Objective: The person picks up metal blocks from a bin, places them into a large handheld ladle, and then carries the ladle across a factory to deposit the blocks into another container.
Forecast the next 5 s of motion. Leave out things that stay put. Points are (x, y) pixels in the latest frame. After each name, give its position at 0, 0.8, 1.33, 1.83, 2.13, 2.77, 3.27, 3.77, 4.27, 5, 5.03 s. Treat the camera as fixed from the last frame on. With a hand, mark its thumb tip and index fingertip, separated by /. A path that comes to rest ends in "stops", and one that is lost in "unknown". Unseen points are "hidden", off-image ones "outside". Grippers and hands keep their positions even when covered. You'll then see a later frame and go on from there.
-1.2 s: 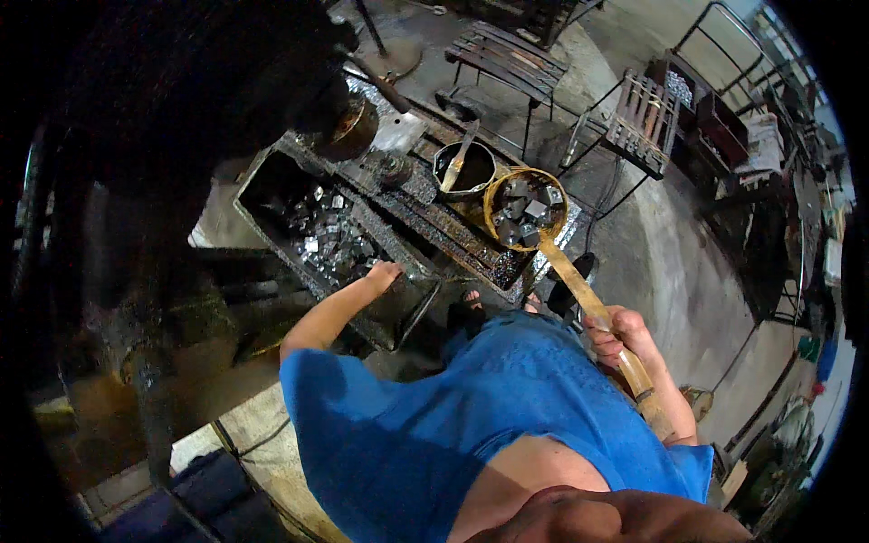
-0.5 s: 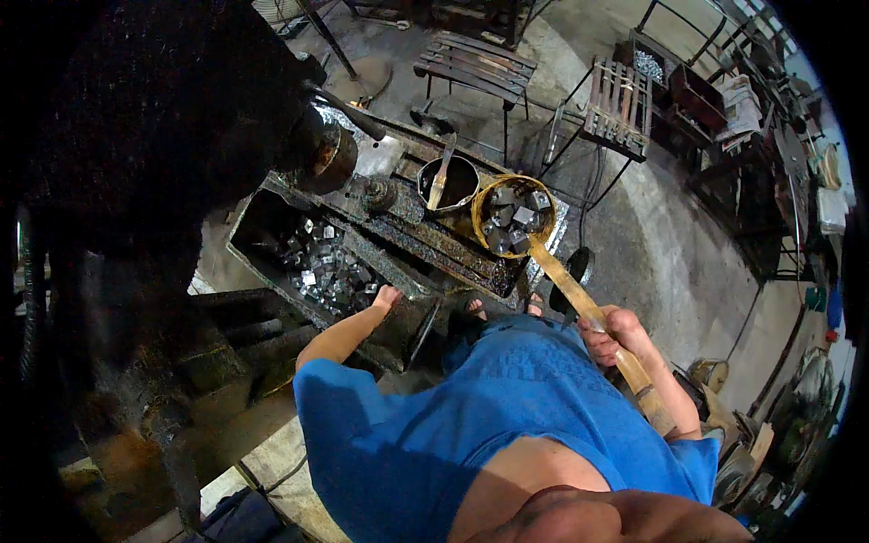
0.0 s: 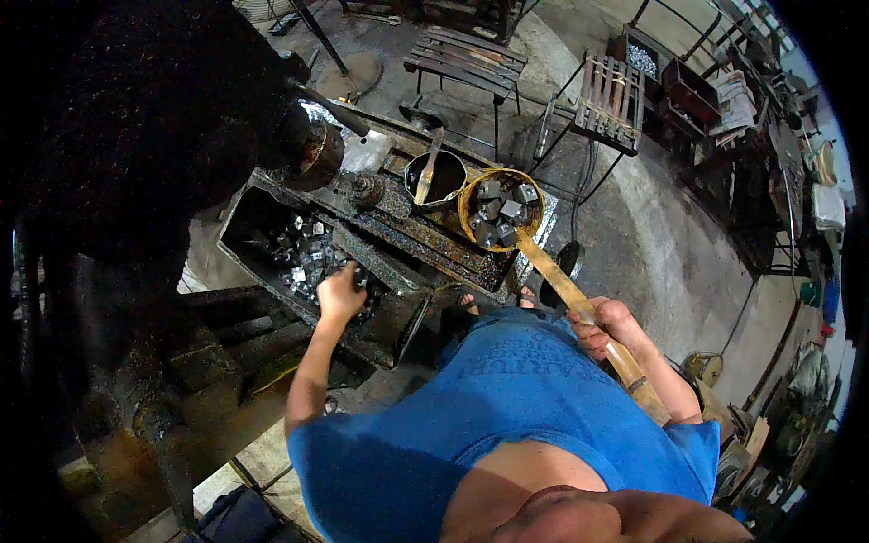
square metal block: (360, 278) (482, 206) (472, 208) (476, 216) (476, 216) (476, 216) (476, 216) (476, 216) hidden hidden hidden
square metal block: hidden hidden hidden hidden hidden hidden hidden (375, 281) (475, 201) (507, 206) (507, 206)
left hand: (363, 291)/(354, 271) (495, 222)/(474, 197) (480, 219)/(466, 194) (376, 292)/(369, 283) (382, 288)/(380, 289) (373, 273)/(367, 267) (384, 278)/(381, 277) (372, 280)/(371, 275) (478, 208)/(472, 183) (507, 227)/(512, 214) (507, 226)/(512, 214)
right hand: (595, 321)/(579, 321) (600, 302)/(582, 309) (611, 287)/(594, 302) (609, 295)/(595, 304) (606, 295)/(590, 311) (605, 302)/(588, 312) (602, 304)/(589, 313) (599, 314)/(583, 315) (597, 303)/(582, 309) (595, 297)/(578, 305) (595, 296)/(576, 304)

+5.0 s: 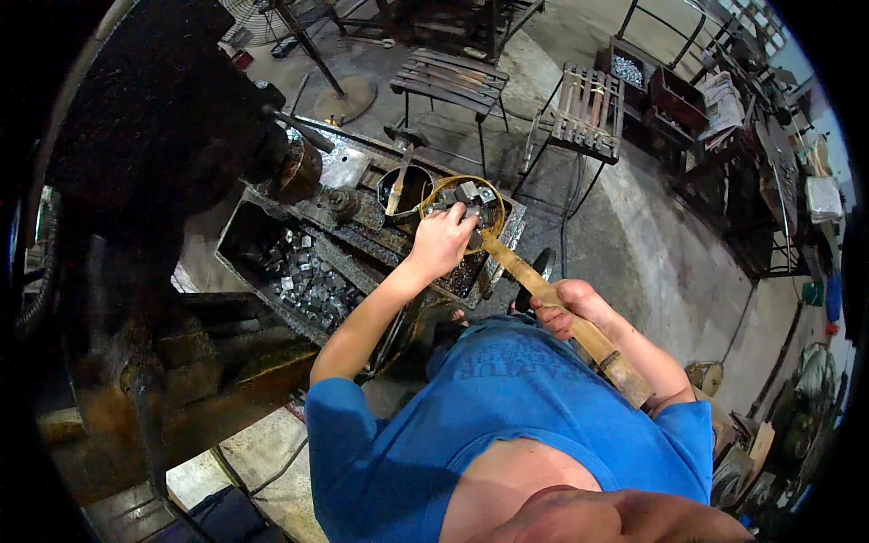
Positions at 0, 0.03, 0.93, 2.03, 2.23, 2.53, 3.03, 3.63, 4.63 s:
large ladle with wooden handle: (502, 254) (502, 254) (511, 255) (497, 262) (499, 260) (504, 259) (505, 256) (501, 258) (727, 416)
square metal block: hidden hidden hidden hidden hidden (378, 243) (453, 229) hidden hidden
left hand: (471, 233)/(474, 219) (471, 232)/(474, 220) (509, 249)/(532, 249) (342, 285)/(340, 283) (342, 287)/(336, 284) (389, 253)/(375, 236) (458, 237)/(444, 223) (519, 263)/(531, 251) (709, 427)/(704, 433)
right hand: (554, 295)/(538, 304) (555, 294)/(537, 303) (565, 293)/(542, 304) (579, 295)/(544, 310) (576, 303)/(543, 312) (574, 311)/(544, 311) (572, 306)/(541, 309) (550, 332)/(530, 323) (688, 468)/(695, 458)

